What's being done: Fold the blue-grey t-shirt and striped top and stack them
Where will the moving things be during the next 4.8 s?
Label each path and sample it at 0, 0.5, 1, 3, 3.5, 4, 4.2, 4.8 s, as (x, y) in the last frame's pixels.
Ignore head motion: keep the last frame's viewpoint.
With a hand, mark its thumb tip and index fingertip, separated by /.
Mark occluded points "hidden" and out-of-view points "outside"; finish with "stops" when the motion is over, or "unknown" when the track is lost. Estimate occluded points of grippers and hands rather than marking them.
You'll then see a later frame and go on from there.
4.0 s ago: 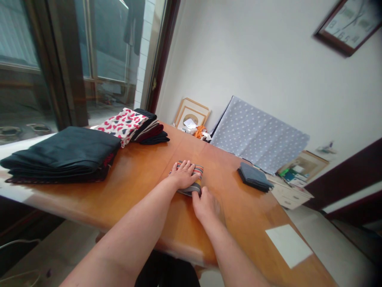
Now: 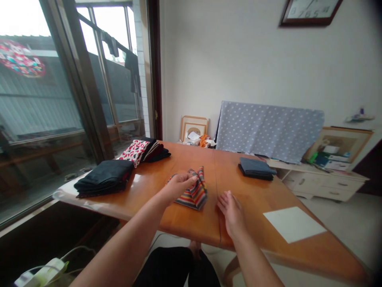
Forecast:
multicoloured striped top: (192, 191) (201, 196) (197, 195) (203, 194) (202, 198) (198, 197) (198, 198) (195, 198)
left hand: (195, 179)/(194, 185) (186, 186)/(187, 189) (176, 190)/(170, 189) (187, 183)/(185, 180) (184, 183)/(185, 177) (178, 185)/(171, 178) (178, 192)/(173, 182) (177, 180)/(174, 175)
right hand: (230, 193)/(224, 193) (229, 194)/(231, 190) (217, 187)/(222, 183) (235, 206)/(232, 202) (234, 212)/(233, 207) (234, 217)/(231, 209) (233, 217)/(232, 208) (229, 197)/(228, 195)

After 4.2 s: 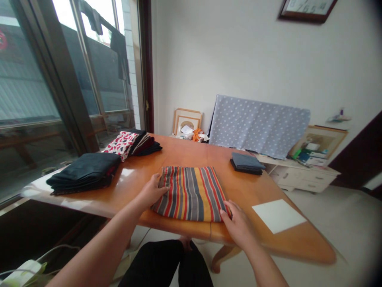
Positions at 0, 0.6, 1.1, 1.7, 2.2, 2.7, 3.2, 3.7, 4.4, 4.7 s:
multicoloured striped top: (189, 194) (186, 193) (188, 195) (189, 194) (185, 178) (212, 161) (199, 208) (198, 198) (205, 187) (206, 188)
left hand: (169, 188)/(163, 177) (168, 175)/(164, 170) (197, 177)/(195, 181) (174, 182)/(172, 180) (155, 153)/(154, 152) (159, 149)/(158, 147) (143, 203)/(140, 201) (142, 187)/(139, 187) (152, 170)/(148, 174) (157, 178)/(157, 178)
right hand: (224, 211)/(223, 203) (220, 192)/(219, 190) (205, 178)/(203, 179) (213, 177)/(217, 180) (230, 166)/(232, 166) (282, 175)/(288, 173) (276, 246)/(279, 244) (275, 220)/(278, 219) (260, 192)/(262, 193) (250, 198)/(257, 193)

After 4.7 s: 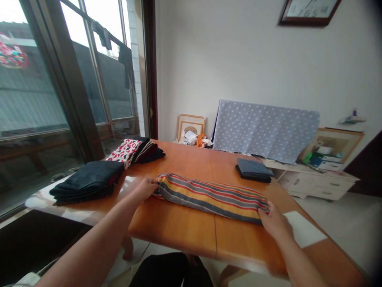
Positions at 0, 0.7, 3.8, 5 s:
multicoloured striped top: (210, 198) (202, 197) (207, 209) (200, 207)
left hand: (159, 187)/(159, 187) (162, 204)/(171, 194) (145, 210)/(145, 214) (180, 205)/(176, 213)
right hand: (259, 209)/(266, 203) (266, 227)/(259, 212) (276, 226)/(278, 231) (275, 217)/(276, 215)

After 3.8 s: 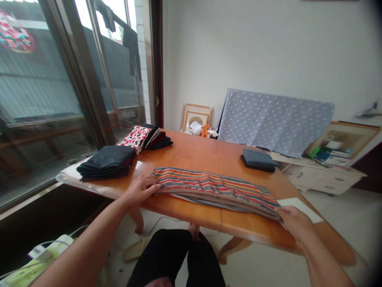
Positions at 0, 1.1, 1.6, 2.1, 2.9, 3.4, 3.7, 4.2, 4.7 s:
multicoloured striped top: (214, 190) (208, 188) (206, 188) (207, 189) stops
left hand: (160, 187)/(159, 190) (191, 184)/(187, 191) (181, 183)/(173, 171) unknown
right hand: (276, 207)/(278, 212) (276, 200)/(278, 199) (244, 190)/(249, 184) (245, 195)/(252, 187) stops

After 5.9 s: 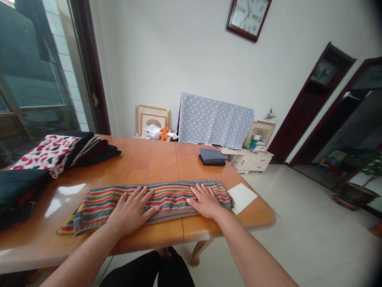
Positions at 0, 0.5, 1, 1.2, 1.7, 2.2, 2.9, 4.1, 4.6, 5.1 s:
multicoloured striped top: (160, 203) (157, 203) (152, 205) (141, 209) (112, 216) (122, 210) (136, 210) (155, 205) (180, 203) (184, 201)
left hand: (155, 210)/(153, 192) (156, 210)/(153, 193) (157, 210)/(154, 193) (156, 210)/(153, 193) (156, 210)/(153, 195) (156, 211)/(152, 194) (101, 199)/(83, 199) (136, 174)/(136, 170) (179, 178)/(179, 177) (172, 176)/(169, 182)
right hand: (187, 201)/(191, 188) (220, 193)/(226, 194) (217, 184)/(218, 185) (206, 178)/(207, 178) (161, 193)/(165, 196) (161, 200)/(163, 189) unknown

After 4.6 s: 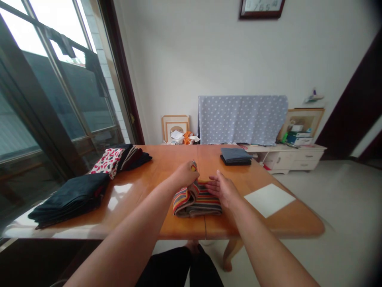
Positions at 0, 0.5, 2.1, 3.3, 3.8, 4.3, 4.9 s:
multicoloured striped top: (196, 198) (199, 197) (171, 200) (166, 202) (169, 198) (192, 199) (196, 195)
left hand: (198, 176)/(197, 176) (192, 175)/(190, 180) (137, 198)/(136, 191) (136, 200)/(137, 194) (141, 191)/(140, 186) (183, 175)/(187, 175) (191, 195)/(194, 186)
right hand: (218, 172)/(210, 178) (211, 181)/(207, 185) (181, 197)/(189, 194) (182, 188)/(180, 186) (187, 180)/(185, 180) (209, 173)/(199, 183) (206, 183)/(208, 173)

